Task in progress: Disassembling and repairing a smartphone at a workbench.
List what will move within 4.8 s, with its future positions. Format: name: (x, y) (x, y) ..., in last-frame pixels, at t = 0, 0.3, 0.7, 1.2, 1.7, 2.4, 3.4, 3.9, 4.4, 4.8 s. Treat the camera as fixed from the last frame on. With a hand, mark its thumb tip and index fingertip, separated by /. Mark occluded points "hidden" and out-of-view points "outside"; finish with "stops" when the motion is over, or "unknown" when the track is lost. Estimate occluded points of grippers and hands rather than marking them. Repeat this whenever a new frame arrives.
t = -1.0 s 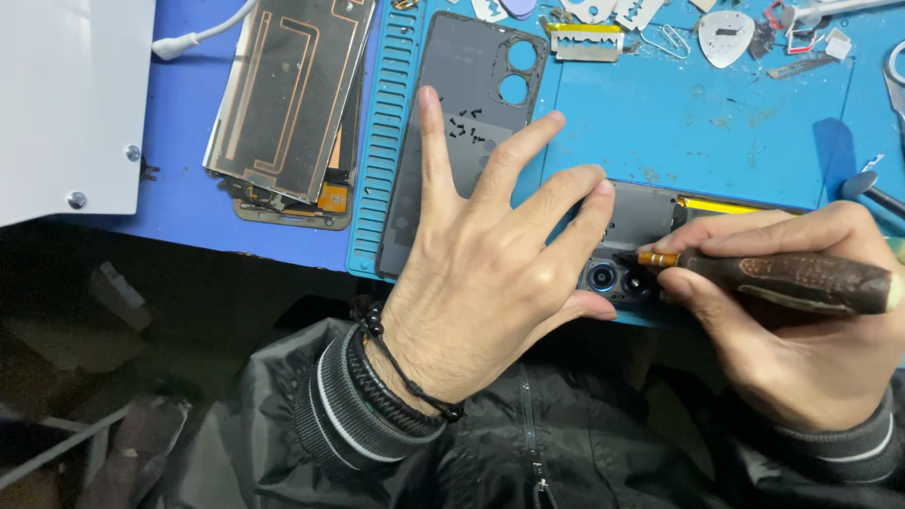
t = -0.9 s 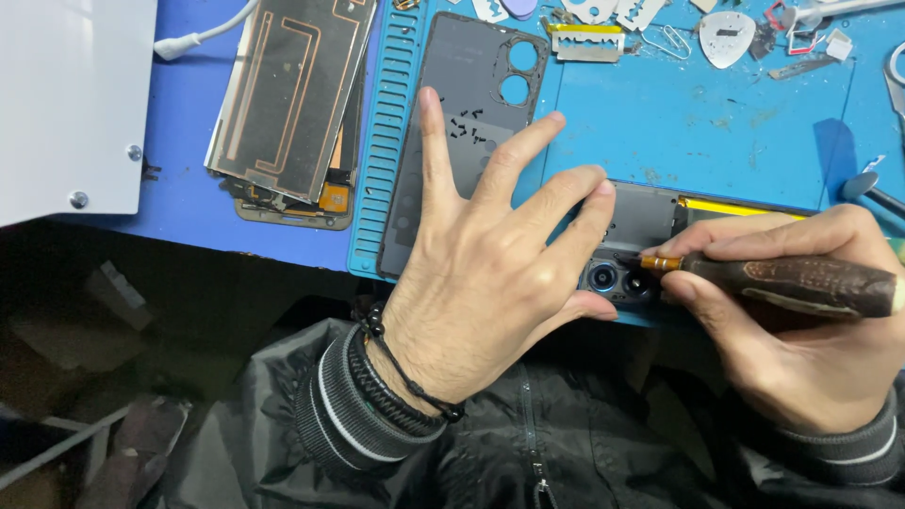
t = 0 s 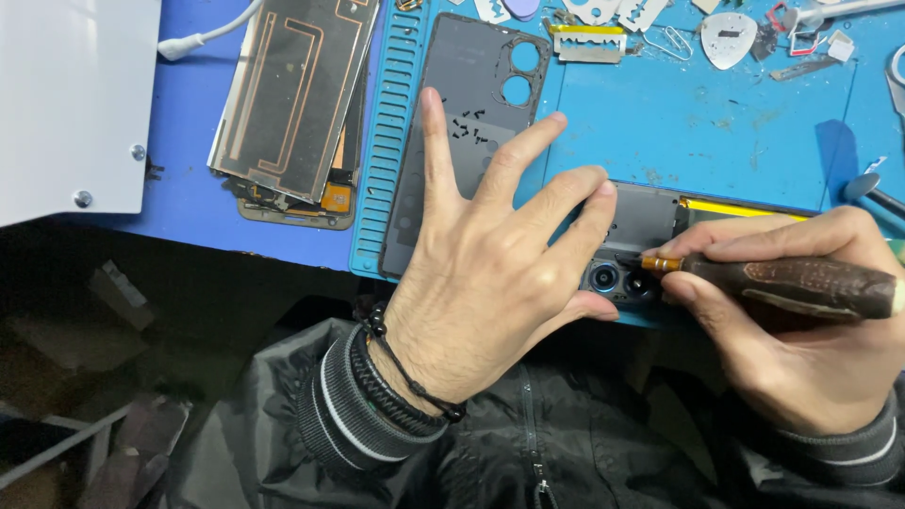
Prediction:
brown-handled screwdriver with orange collar: (775, 280) (771, 278) (773, 278) (773, 280) (770, 280) (805, 270) (733, 122) stops
thin dark metal precision screwdriver: (887, 202) (887, 202) (887, 202) (887, 202) (887, 202) (887, 202) (887, 202) (887, 202) (904, 251) (814, 260)
left hand: (611, 318)/(606, 193) (610, 317)/(606, 192) (607, 316)/(606, 192) (608, 317)/(607, 191) (608, 316)/(606, 190) (636, 244)/(624, 245) (476, 121)/(496, 106) (604, 212)/(622, 168) (594, 284)/(621, 208) (595, 269)/(613, 208)
right hand: (672, 287)/(748, 251) (669, 288)/(746, 251) (670, 286)/(745, 249) (672, 283)/(750, 247) (669, 284)/(747, 248) (703, 273)/(783, 237) (750, 154)/(760, 94) outside outside/(882, 243) (826, 248)/(886, 226)

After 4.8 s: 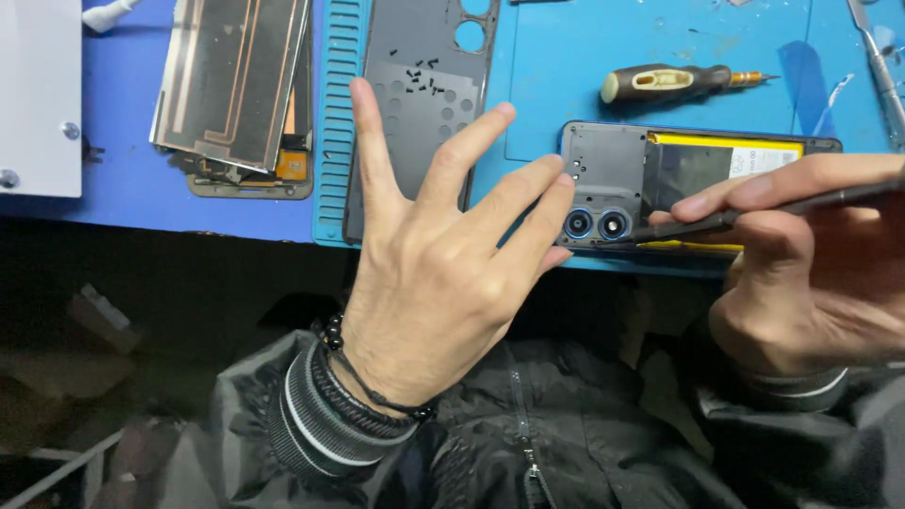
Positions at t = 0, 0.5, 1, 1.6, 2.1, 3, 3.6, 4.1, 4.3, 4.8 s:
thin dark metal precision screwdriver: (771, 213) hidden hidden hidden hidden (687, 218) (682, 219) (680, 234) (686, 213) (676, 216)
left hand: (559, 241)/(567, 177) (585, 245)/(584, 155) (639, 260)/(644, 149) (625, 266)/(619, 253) (629, 274)/(645, 229) (551, 231)/(560, 203) (557, 241)/(566, 201) (558, 247)/(565, 206) (558, 216)/(556, 227) (559, 216)/(553, 239)
right hand: (772, 192)/(822, 163) (693, 272)/(776, 221) (659, 281)/(735, 244) (644, 258)/(683, 216) (659, 269)/(705, 233) (728, 214)/(781, 167) (718, 198)/(789, 150) (746, 208)/(786, 155) (749, 206)/(794, 138) (708, 207)/(772, 160)

